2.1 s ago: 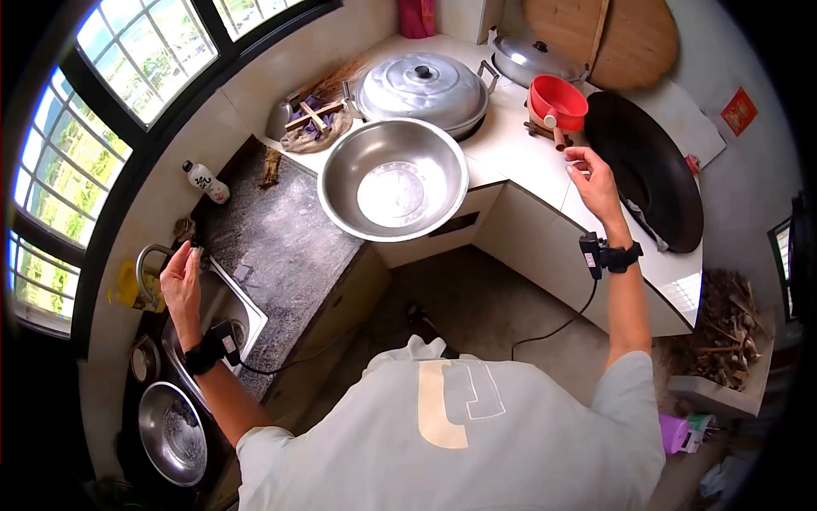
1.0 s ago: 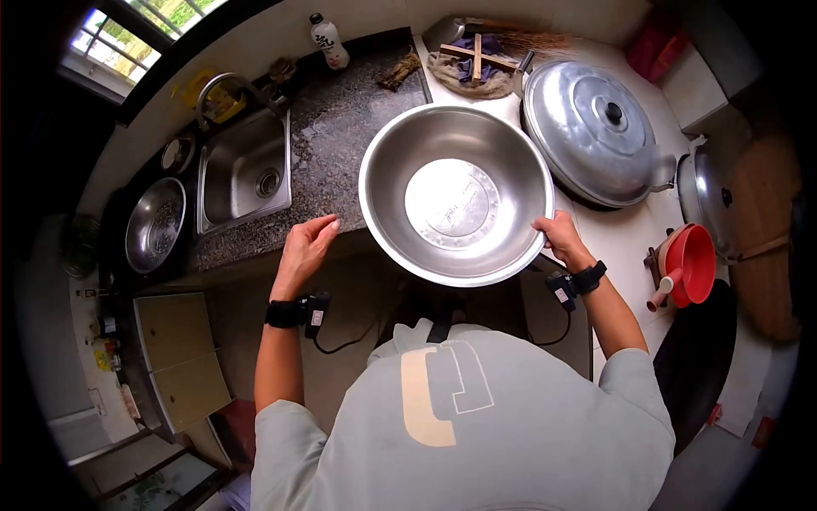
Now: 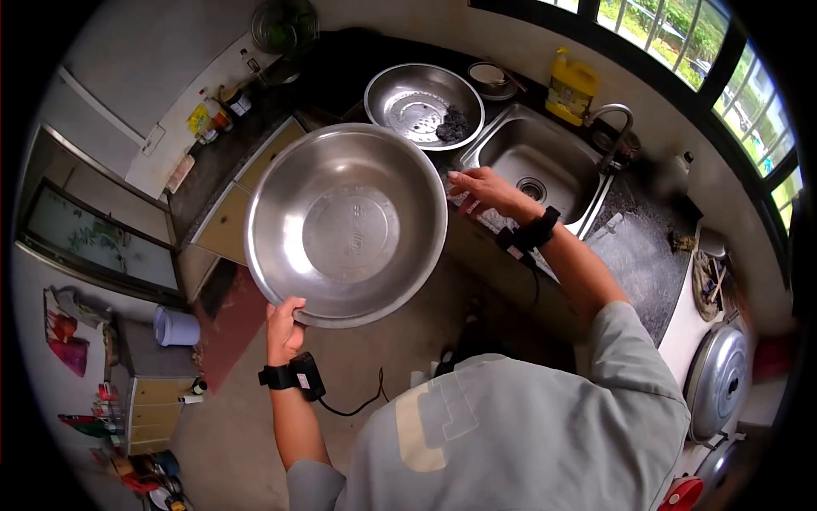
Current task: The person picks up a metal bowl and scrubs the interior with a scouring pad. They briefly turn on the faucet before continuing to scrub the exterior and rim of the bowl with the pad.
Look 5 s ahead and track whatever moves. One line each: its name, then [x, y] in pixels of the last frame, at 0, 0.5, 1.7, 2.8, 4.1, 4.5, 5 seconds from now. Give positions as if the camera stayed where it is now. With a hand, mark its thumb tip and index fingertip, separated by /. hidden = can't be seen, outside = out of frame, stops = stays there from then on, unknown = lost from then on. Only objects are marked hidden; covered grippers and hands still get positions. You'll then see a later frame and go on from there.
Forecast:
large stainless steel bowl: [346, 225] [303, 166] [489, 138] [572, 172] [570, 174] [567, 177] [565, 179]
steel wool scouring pad: [452, 125] [450, 126] [506, 212] [509, 220] [580, 226] [563, 233] [561, 234]
left hand: [302, 298]/[296, 290] [270, 233]/[269, 231] [435, 151]/[445, 128] [516, 171]/[527, 136] [511, 168]/[538, 134] [510, 168]/[536, 134] [504, 167]/[531, 137]
right hand: [451, 172]/[451, 186] [457, 123]/[455, 108] [523, 201]/[521, 178] [512, 224]/[520, 203] [563, 240]/[575, 218] [547, 242]/[562, 223] [542, 246]/[557, 227]

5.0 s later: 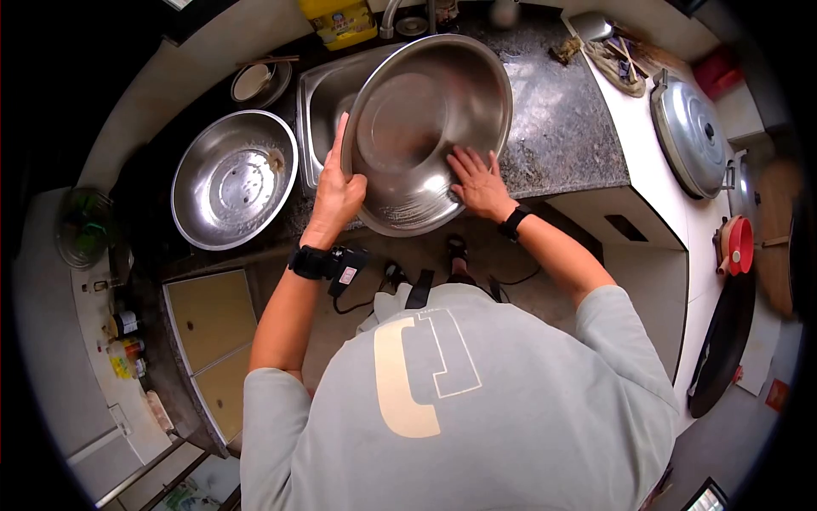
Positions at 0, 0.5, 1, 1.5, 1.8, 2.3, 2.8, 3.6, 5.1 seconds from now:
large stainless steel bowl: [426, 133] [421, 133] [433, 133] [440, 141] [443, 152] [457, 156] [467, 151] [463, 147] [422, 162]
steel wool scouring pad: [460, 157] [430, 168] [466, 153] [387, 207] [449, 194] [471, 188] [494, 157] [495, 143] [470, 168]
left hand: [353, 179]/[347, 120] [355, 193]/[334, 137] [357, 172]/[342, 123] [363, 178]/[356, 142] [356, 178]/[357, 135] [363, 177]/[372, 135] [376, 173]/[383, 135] [384, 176]/[379, 125] [339, 173]/[337, 165]
right hand: [454, 187]/[451, 157] [424, 199]/[427, 166] [460, 184]/[456, 153] [385, 236]/[387, 193] [444, 227]/[441, 190] [467, 222]/[460, 185] [482, 193]/[481, 162] [483, 177]/[484, 143] [468, 196]/[459, 167]

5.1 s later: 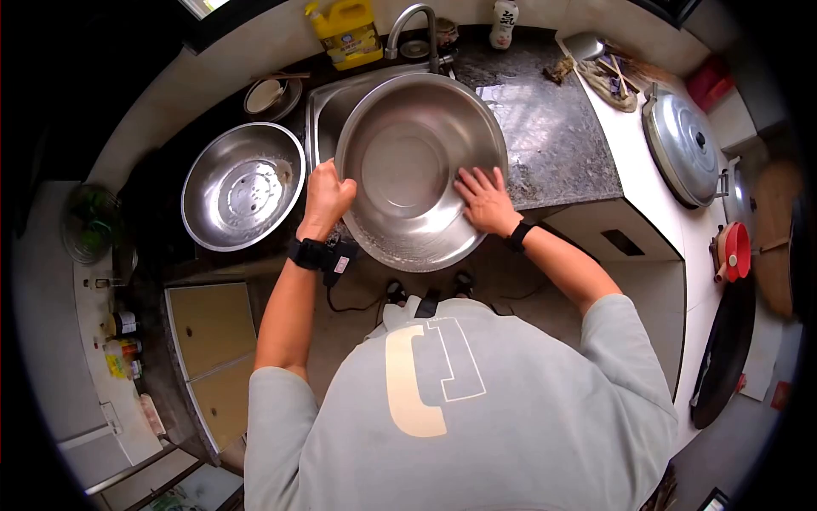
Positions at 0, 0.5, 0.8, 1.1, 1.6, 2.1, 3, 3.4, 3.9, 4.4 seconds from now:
large stainless steel bowl: [421, 171] [431, 164] [430, 165] [435, 169] [387, 163] [364, 138] [363, 134] [403, 149] [447, 155] [452, 164]
steel wool scouring pad: [467, 181] [461, 179] [437, 196] [483, 178] [489, 80] hidden hidden [454, 109] [430, 222] [457, 192]
left hand: [344, 179]/[342, 172] [374, 180]/[347, 138] [368, 196]/[363, 154] [364, 186]/[366, 148] [315, 192]/[317, 179] [301, 183]/[301, 171] [302, 174]/[299, 161] [339, 170]/[337, 162] [376, 173]/[372, 145] [384, 182]/[386, 161]
right hand: [465, 208]/[457, 181] [450, 205]/[453, 175] [419, 226]/[431, 190] [489, 200]/[474, 177] [503, 83]/[497, 73] [453, 49]/[452, 49] [452, 50]/[452, 49] [463, 121]/[454, 94] [433, 226]/[425, 202] [467, 198]/[458, 174]

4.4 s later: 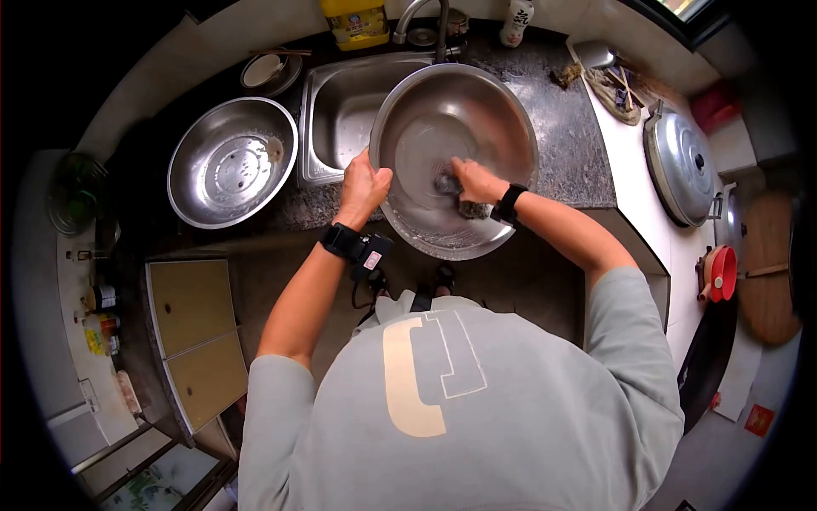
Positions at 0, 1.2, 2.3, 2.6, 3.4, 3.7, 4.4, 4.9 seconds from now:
large stainless steel bowl: [453, 158] [448, 149] [455, 141] [454, 144] [456, 133] [463, 138] [474, 144] [473, 148]
steel wool scouring pad: [452, 185] [446, 222] [568, 127] [557, 127] [421, 195] [515, 159] [435, 203] [437, 203]
left hand: [381, 170]/[385, 148] [367, 146]/[362, 108] [394, 161]/[393, 151] [393, 161]/[392, 154] [389, 144]/[388, 142] [393, 144]/[392, 141] [402, 150]/[401, 145] [401, 156]/[397, 153]
right hand: [461, 192]/[455, 168] [453, 241]/[445, 219] [601, 129]/[561, 113] [594, 131]/[551, 112] [423, 217]/[420, 193] [504, 186]/[501, 164] [446, 224]/[431, 198] [448, 225]/[433, 200]

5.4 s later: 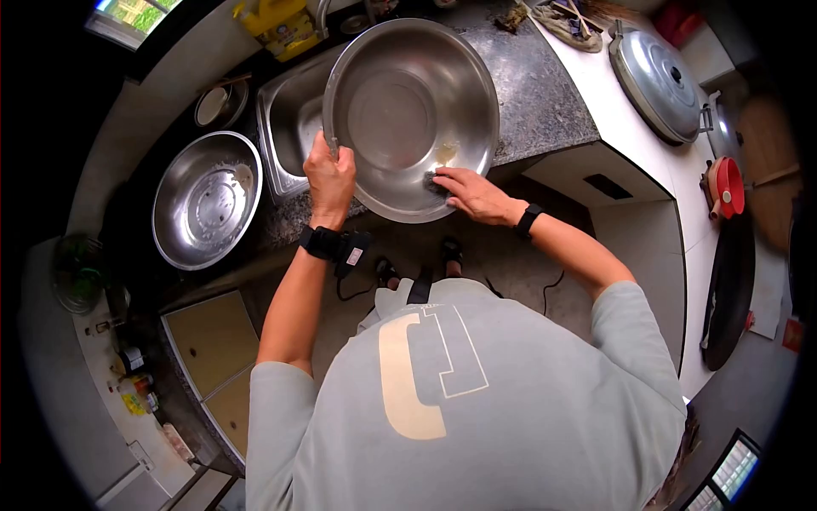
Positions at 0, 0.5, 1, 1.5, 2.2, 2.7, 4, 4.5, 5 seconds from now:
large stainless steel bowl: [411, 120] [405, 123] [411, 123] [407, 132] [400, 133] [402, 132] [379, 129] [301, 127] [205, 90]
steel wool scouring pad: [437, 181] [430, 185] [438, 168] [433, 166] [419, 171] [444, 179] [439, 139] [358, 56] hidden
left hand: [338, 149]/[339, 140] [333, 148]/[334, 136] [338, 150]/[337, 142] [333, 157]/[331, 149] [326, 159]/[324, 152] [323, 140]/[313, 144] [310, 162]/[305, 153] [245, 174]/[239, 163] [174, 135]/[173, 135]
right hand: [451, 201]/[435, 179] [437, 203]/[428, 180] [442, 191]/[434, 168] [449, 191]/[430, 175] [432, 198]/[416, 175] [466, 201]/[444, 184] [464, 152]/[439, 146] [376, 54]/[358, 46] [255, 9]/[251, 2]

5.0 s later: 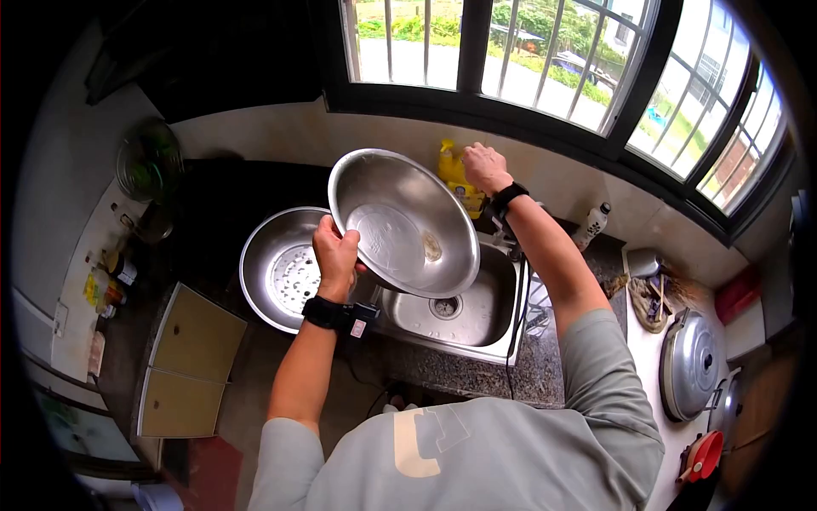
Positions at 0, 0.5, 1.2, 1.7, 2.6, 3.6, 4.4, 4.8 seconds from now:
large stainless steel bowl: [403, 222] [390, 182] [391, 177] [392, 175] [396, 288] [484, 371] stops
steel wool scouring pad: hidden hidden [452, 161] [452, 164] [439, 253] [490, 371] [445, 416] [500, 367]
left hand: [353, 231]/[350, 227] [348, 193]/[342, 193] [347, 188]/[340, 189] [351, 186]/[343, 187] [346, 277]/[345, 272] [435, 356]/[435, 350] [433, 353]/[440, 341] [427, 352]/[438, 339]
right hand: [466, 168]/[466, 157] [456, 161]/[443, 146] [462, 160]/[447, 147] [460, 163]/[445, 146] [452, 257]/[435, 246] [500, 391]/[486, 373] [460, 428]/[446, 408] [503, 386]/[492, 365]

